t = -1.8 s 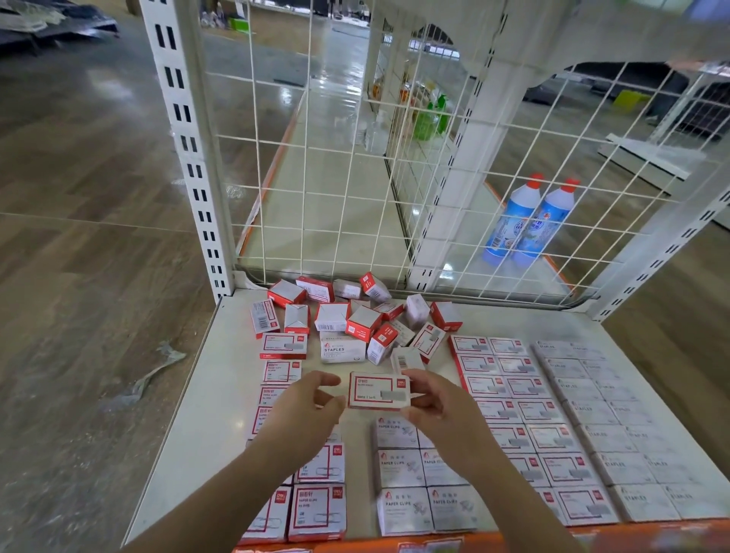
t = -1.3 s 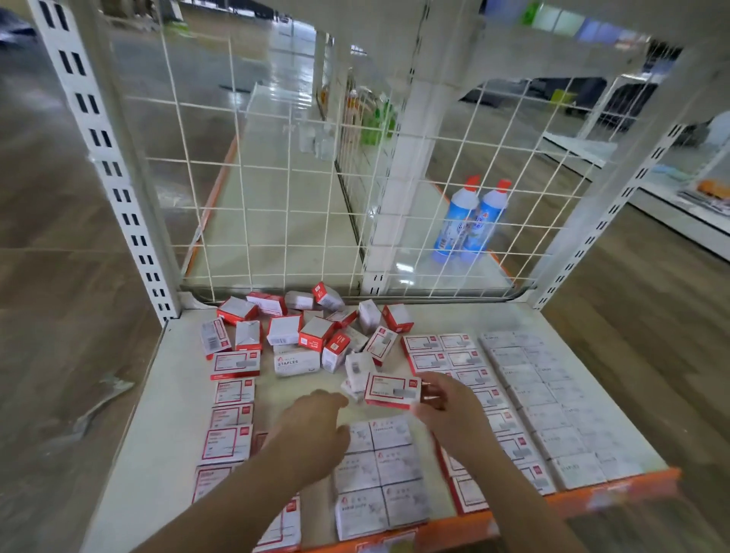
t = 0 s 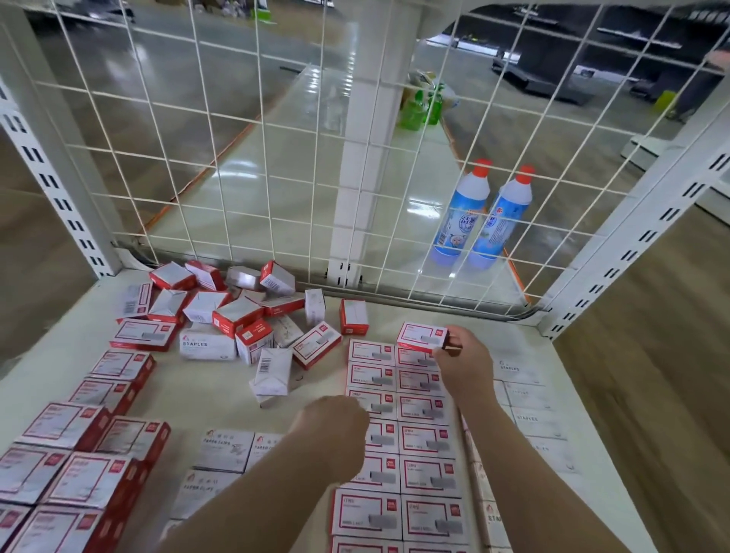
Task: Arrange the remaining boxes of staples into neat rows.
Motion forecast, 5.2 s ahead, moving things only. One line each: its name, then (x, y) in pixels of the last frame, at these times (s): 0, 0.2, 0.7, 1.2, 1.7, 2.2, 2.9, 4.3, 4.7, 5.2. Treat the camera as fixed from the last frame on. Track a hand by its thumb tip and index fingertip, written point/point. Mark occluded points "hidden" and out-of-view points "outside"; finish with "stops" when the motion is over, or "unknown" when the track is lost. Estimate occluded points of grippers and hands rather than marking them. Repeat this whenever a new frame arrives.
red and white staples box: (422, 336) (420, 333) (417, 335) (412, 336) (412, 337) (410, 337) (403, 336) stops
white paper clips box: (273, 371) (273, 371) (273, 371) (273, 371) (273, 371) (273, 371) (271, 369) (203, 387) (212, 383) (223, 389)
left hand: (354, 433)/(362, 418) (362, 424)/(366, 410) (380, 417)/(381, 391) (370, 410)/(368, 396) (373, 409)/(371, 394) (364, 410)/(368, 394) (189, 372)/(209, 351) (187, 387)/(193, 378) (196, 379)/(205, 368) (211, 407)/(209, 378)
right hand: (441, 348)/(436, 332) (439, 339)/(429, 327) (418, 349)/(419, 345) (410, 350)/(404, 344) (414, 348)/(406, 340) (411, 347)/(413, 327) (267, 380)/(287, 365) (217, 400)/(202, 373) (211, 408)/(207, 372) (233, 407)/(226, 369)

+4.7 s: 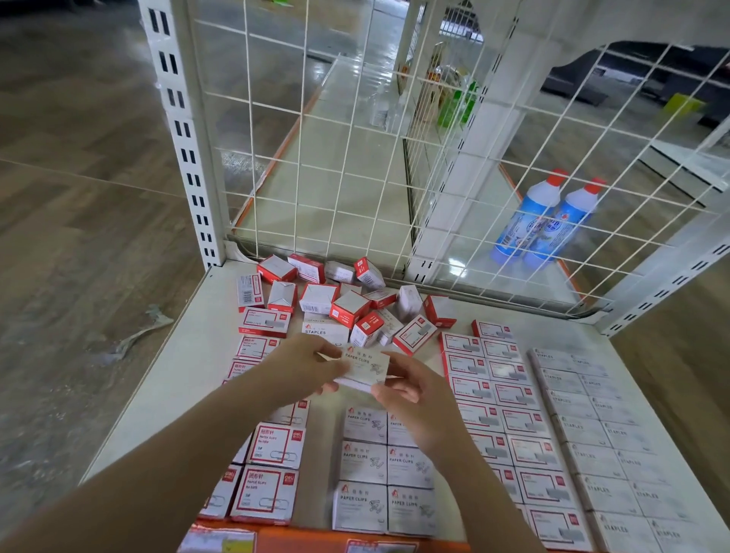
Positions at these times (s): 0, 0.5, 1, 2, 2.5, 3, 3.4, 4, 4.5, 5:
white paper clips box: (364, 367) (374, 372) (418, 388) (404, 396) stops
red and white staples box: (414, 333) (414, 333) (414, 333) (414, 333) (414, 333) (414, 333) (414, 333) (415, 333) (410, 349) (425, 357)
left hand: (348, 363)/(344, 354) (360, 387)/(354, 363) (370, 410)/(384, 390) (386, 418)/(397, 396) (388, 421)/(395, 396) (385, 422)/(393, 398) (392, 409)/(404, 379) (408, 394)/(407, 380) (410, 391)/(410, 369) (395, 351)/(390, 338)
right hand: (371, 388)/(369, 358) (385, 388)/(385, 356) (426, 399)/(421, 377) (413, 405)/(416, 375) (417, 404)/(423, 384) (417, 405)/(423, 388) (429, 390)/(430, 378) (419, 336)/(419, 318) (419, 356)/(420, 334) (432, 372)/(440, 346)

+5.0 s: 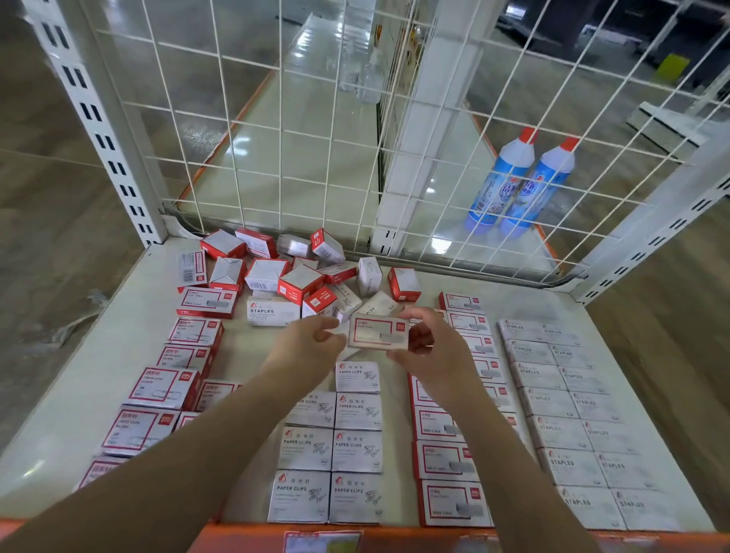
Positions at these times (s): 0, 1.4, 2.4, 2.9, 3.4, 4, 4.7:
red and white staples box: (379, 333) (444, 341) (437, 294) (423, 295) (420, 296) (422, 297) (426, 297)
left hand: (343, 328)/(341, 314) (407, 366)/(404, 337) (441, 362)/(433, 330) (441, 363)/(431, 330) (437, 364)/(430, 331) (434, 364)/(430, 331) (377, 352)/(384, 338)
right hand: (384, 349)/(391, 321) (461, 359)/(462, 328) (452, 298)/(446, 298) (440, 302)/(432, 297) (440, 303)/(431, 293) (447, 303)/(434, 285) (436, 320)/(419, 299)

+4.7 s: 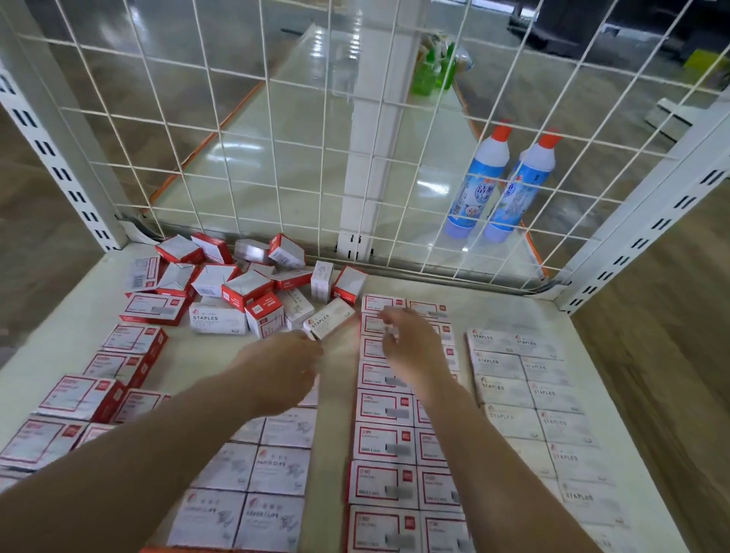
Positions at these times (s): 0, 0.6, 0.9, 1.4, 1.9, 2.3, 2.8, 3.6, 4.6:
white staples box: (328, 318) (328, 318) (328, 318) (329, 319) (330, 321) (352, 317) (339, 352) (420, 368) (494, 317)
left hand: (318, 362)/(331, 348) (303, 395)/(324, 353) (305, 387)/(328, 356) (304, 376)/(308, 335) (305, 378)/(306, 340) (301, 345)/(302, 325) (313, 356)/(309, 346) (380, 391)/(381, 357) (455, 390)/(443, 373)
right hand: (390, 329)/(375, 306) (362, 362)/(348, 343) (354, 348)/(343, 334) (347, 324)/(335, 307) (342, 316)/(328, 297) (351, 330)/(356, 303) (355, 367)/(349, 329) (439, 386)/(438, 347) (516, 328)/(503, 316)

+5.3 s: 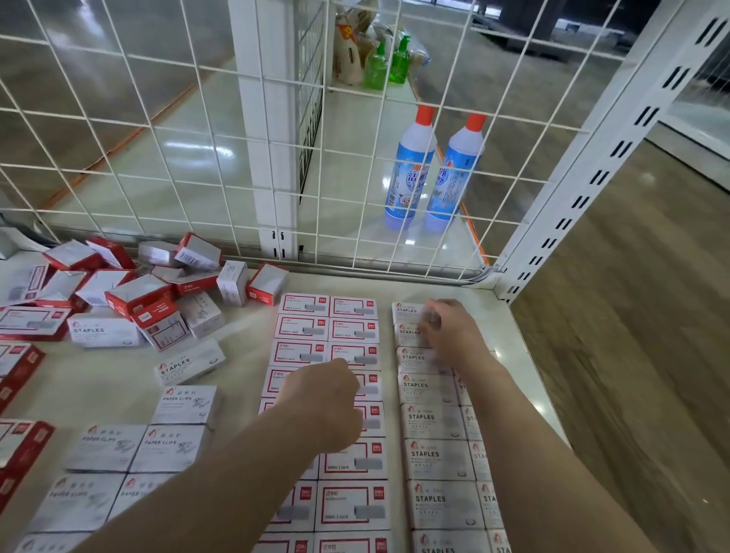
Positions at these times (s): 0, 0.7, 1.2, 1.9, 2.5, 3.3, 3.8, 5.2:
white staples box: (189, 363) (189, 363) (189, 363) (189, 363) (189, 363) (180, 358) (207, 348) (152, 362)
left hand: (370, 395)/(365, 372) (369, 396)/(367, 368) (368, 401)/(365, 371) (304, 389)/(310, 359) (112, 375)/(134, 371) (163, 408)/(199, 380) (159, 412)/(201, 378) (125, 372)/(130, 364)
right hand: (423, 322)/(425, 322) (393, 316)/(406, 299) (401, 316)/(410, 298) (390, 348)/(396, 315) (251, 348)/(252, 333) (205, 352)/(197, 325) (225, 351)/(235, 326) (190, 377)/(180, 331)

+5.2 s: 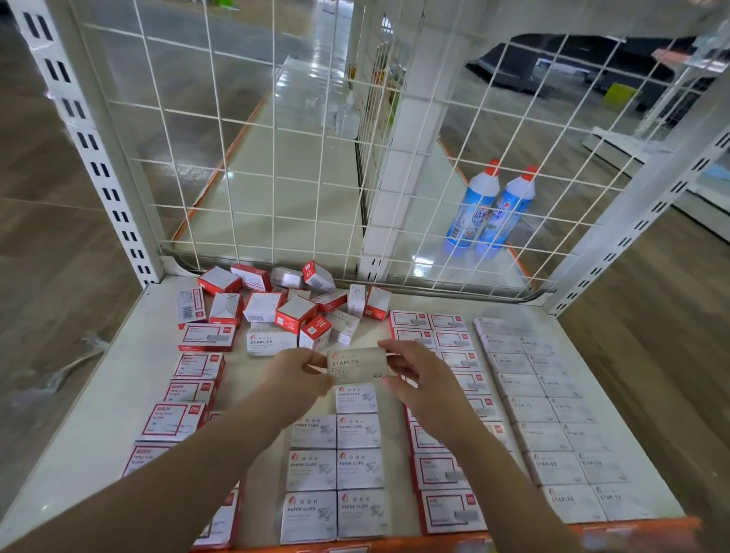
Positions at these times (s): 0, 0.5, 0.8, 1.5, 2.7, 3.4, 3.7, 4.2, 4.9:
white staples box: (357, 364) (403, 368) (478, 370) (543, 350) (530, 327) stops
left hand: (331, 373)/(334, 366) (340, 359)/(341, 352) (420, 374)/(410, 357) (537, 406)/(523, 369) (519, 393)/(516, 370) (519, 397)/(514, 372) (522, 391)/(523, 366) (418, 368)/(417, 360) (293, 388)/(301, 382)
right hand: (385, 374)/(374, 341) (426, 380)/(423, 347) (500, 383)/(494, 355) (557, 364)/(554, 361) (537, 330)/(529, 329) (536, 330)/(525, 323) (545, 340)/(538, 315) (488, 341)/(480, 321) (368, 341)/(370, 323)

